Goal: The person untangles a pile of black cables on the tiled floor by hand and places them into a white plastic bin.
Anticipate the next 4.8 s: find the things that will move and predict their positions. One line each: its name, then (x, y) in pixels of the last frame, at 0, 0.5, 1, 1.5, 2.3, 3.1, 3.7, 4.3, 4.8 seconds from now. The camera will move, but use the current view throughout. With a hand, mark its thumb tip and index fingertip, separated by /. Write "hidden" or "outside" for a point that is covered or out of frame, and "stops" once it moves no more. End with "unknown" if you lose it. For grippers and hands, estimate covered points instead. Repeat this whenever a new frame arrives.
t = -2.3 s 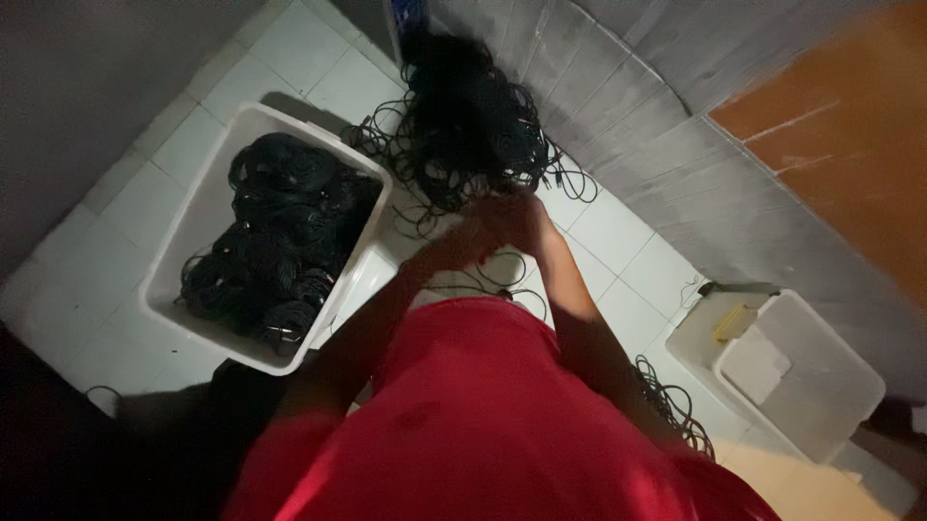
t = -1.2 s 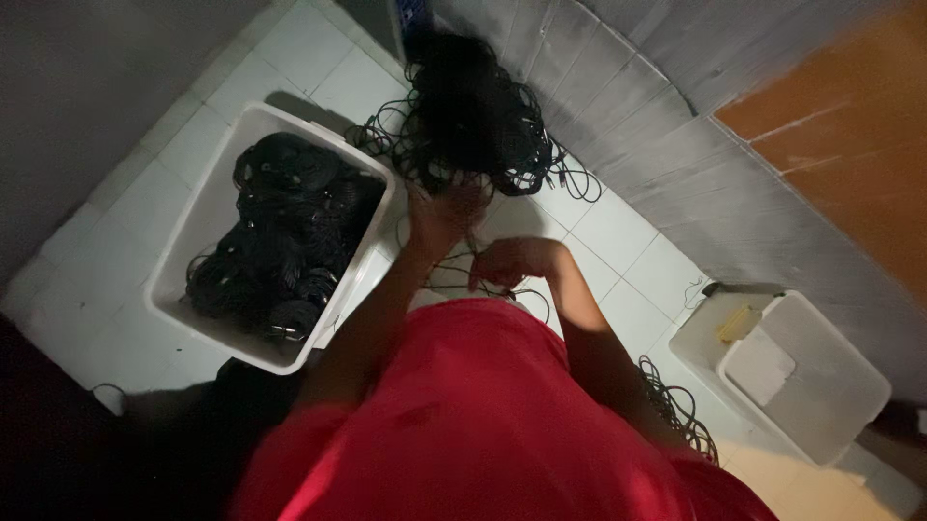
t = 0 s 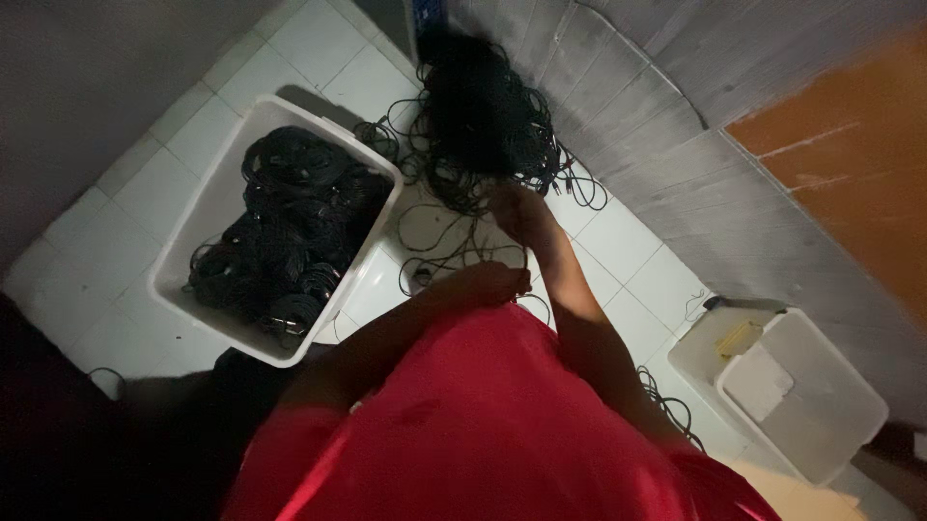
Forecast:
long black cable: (514, 243) (476, 239) (486, 250) (515, 244) (512, 240) (502, 242) (491, 227) (491, 224) (496, 220)
left hand: (506, 299)/(517, 278) (486, 210)/(478, 188) (489, 248)/(491, 234) (519, 281)/(520, 268) (522, 275)/(519, 269) (510, 242)/(512, 247) (479, 190)/(494, 191) (490, 202)/(489, 200) (487, 217)/(488, 228)
right hand: (510, 219)/(509, 210) (496, 254)/(477, 266) (492, 234)/(487, 243) (516, 194)/(492, 205) (514, 189)/(491, 198) (503, 223)/(496, 221) (508, 214)/(492, 222) (506, 212)/(492, 204) (530, 176)/(517, 178)

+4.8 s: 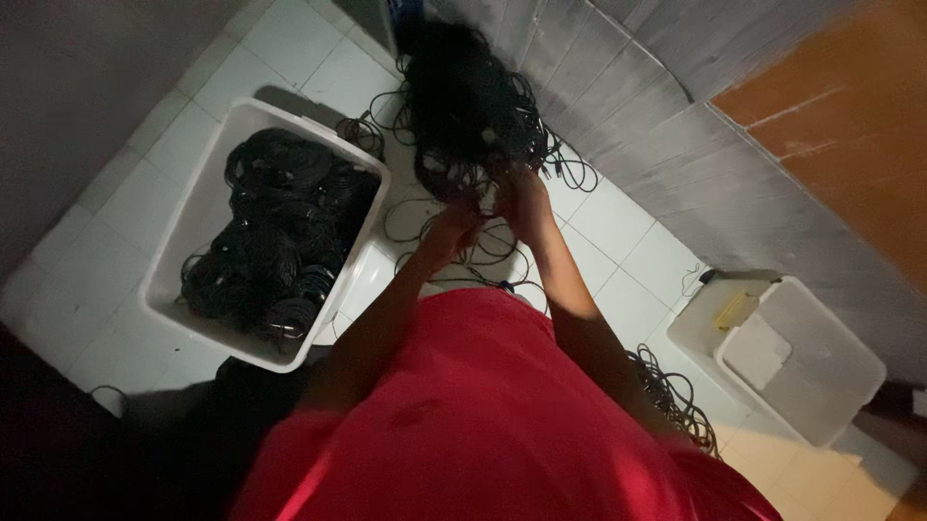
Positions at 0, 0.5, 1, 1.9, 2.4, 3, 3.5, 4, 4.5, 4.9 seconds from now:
left hand: (478, 209)/(479, 221) (463, 223)/(460, 221) (464, 218)/(456, 214) (473, 222)/(477, 214) (472, 201)/(461, 205) (487, 183)/(492, 179) (476, 194)/(483, 189) (456, 183)/(461, 183) (465, 212)/(481, 212) (468, 216)/(465, 210)
right hand: (519, 165)/(505, 168) (518, 167)/(503, 154) (512, 172)/(499, 170) (516, 149)/(518, 159) (520, 153)/(506, 153) (496, 185)/(489, 188) (493, 190)/(489, 196) (490, 211)/(485, 195) (516, 162)/(506, 155) (541, 144)/(525, 143)

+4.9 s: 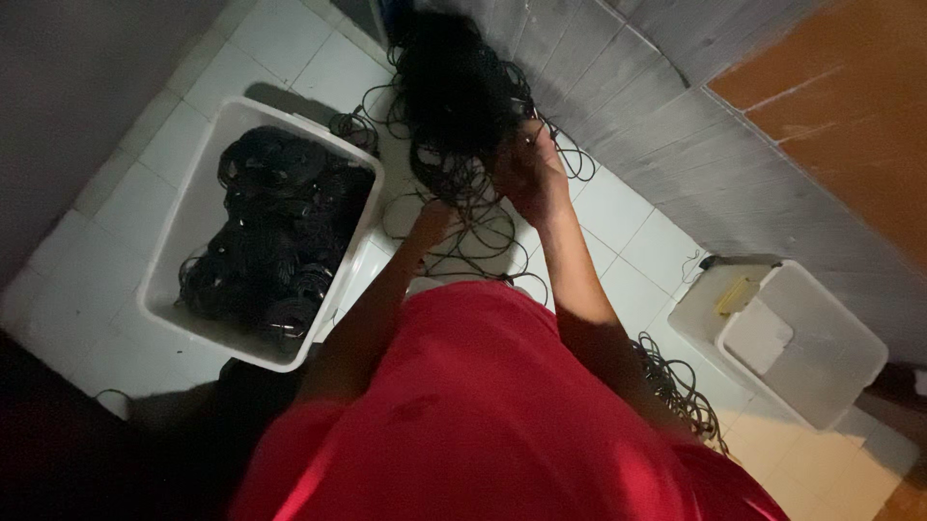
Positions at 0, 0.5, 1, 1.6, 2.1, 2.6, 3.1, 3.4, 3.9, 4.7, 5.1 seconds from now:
long black cable: (485, 197) (488, 194) (486, 201) (479, 205) (491, 193) (491, 202) (472, 219) (472, 218) (493, 205) (487, 188) (481, 207)
left hand: (464, 208)/(461, 202) (477, 219)/(485, 214) (480, 195)/(484, 188) (467, 171)/(468, 171) (478, 221)/(477, 224) (494, 235)/(479, 239) (463, 190)/(463, 186) (464, 187)/(465, 178) (482, 225)/(483, 226) (453, 197)/(462, 218) (444, 173)/(446, 195)
right hand: (535, 135)/(518, 134) (495, 180)/(483, 153) (493, 180)/(487, 173) (492, 213)/(490, 228) (517, 162)/(506, 167) (489, 185)/(480, 177) (473, 241)/(473, 253) (490, 235)/(480, 257) (481, 206)/(480, 205) (509, 201)/(497, 188) (489, 215)/(482, 216)

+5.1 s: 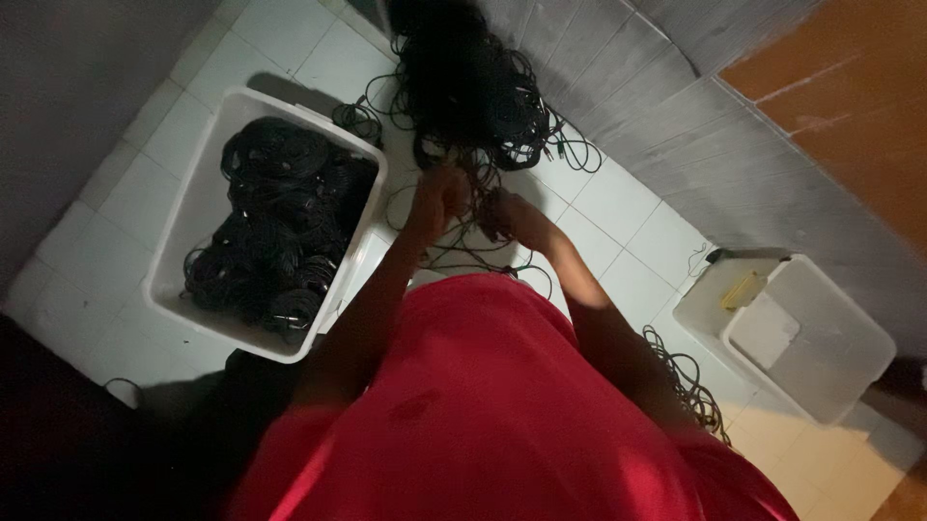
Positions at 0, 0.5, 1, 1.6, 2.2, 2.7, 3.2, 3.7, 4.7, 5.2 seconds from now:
long black cable: (485, 205) (479, 212) (469, 214) (504, 175) (486, 217) (474, 228) (469, 222) (497, 189) (477, 223) (493, 207)
left hand: (448, 171)/(450, 193) (435, 144)/(436, 173) (467, 189)/(462, 200) (482, 246)/(485, 238) (490, 230)/(489, 223) (476, 212)/(461, 203) (468, 189)/(464, 197) (476, 241)/(480, 236) (477, 204)/(473, 195) (471, 207)/(479, 199)
right hand: (493, 213)/(486, 214) (483, 220)/(481, 246) (463, 244)/(462, 244) (506, 177)/(496, 172) (488, 209)/(470, 224) (472, 234)/(463, 240) (480, 228)/(463, 242) (508, 175)/(490, 175) (484, 222)/(474, 234) (498, 205)/(483, 206)

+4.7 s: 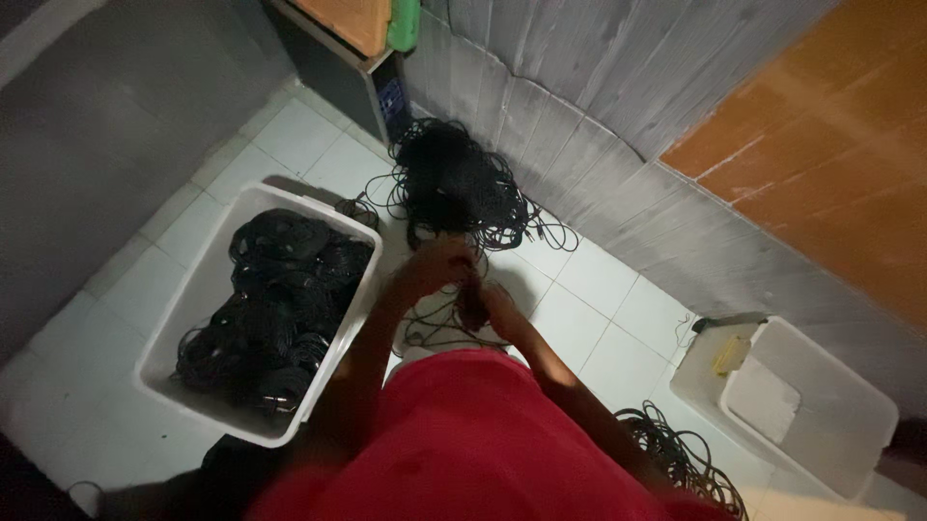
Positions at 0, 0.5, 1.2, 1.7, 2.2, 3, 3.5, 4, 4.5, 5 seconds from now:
long black cable: (472, 292) (487, 280) (489, 255) (473, 280) (461, 295) (491, 249) (477, 276) (457, 297) (472, 283) (495, 251)
left hand: (471, 274)/(467, 266) (467, 282)/(474, 275) (483, 306)/(472, 313) (479, 293)/(476, 283) (460, 264)/(459, 266) (474, 303)/(469, 301) (478, 304)/(472, 295) (455, 268)/(449, 265) (457, 272)/(462, 273) (483, 303)/(476, 303)
right hand: (479, 291)/(471, 304) (490, 275)/(477, 278) (485, 249)/(479, 251) (463, 288)/(452, 286) (469, 293)/(454, 309) (489, 242)/(477, 248) (458, 288)/(449, 286) (468, 294)/(452, 315) (473, 280)/(461, 285) (480, 242)/(476, 248)

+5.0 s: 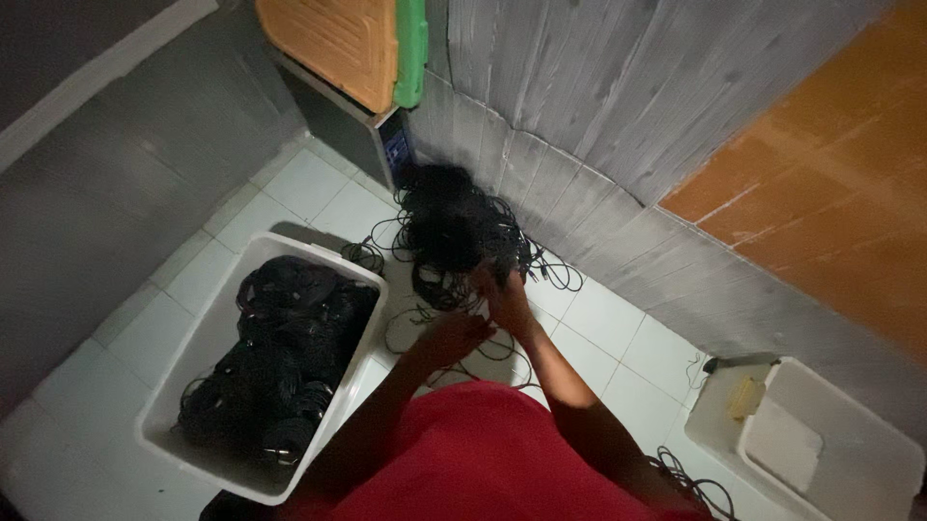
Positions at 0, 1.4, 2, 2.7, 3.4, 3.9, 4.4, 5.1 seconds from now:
long black cable: (498, 281) (496, 292) (465, 297) (507, 267) (472, 322) (473, 319) (500, 276) (475, 300)
left hand: (490, 333)/(483, 333) (472, 319)/(481, 304) (446, 292)/(443, 274) (475, 347)/(477, 341) (475, 315)/(470, 304) (465, 297)/(466, 296) (472, 334)/(475, 332) (474, 310)/(467, 296)
right hand: (483, 272)/(479, 279) (489, 282)/(480, 277) (457, 302)/(454, 296) (489, 257)/(484, 273) (462, 323)/(454, 324) (469, 332)/(454, 329) (498, 270)/(496, 261) (462, 310)/(459, 311)

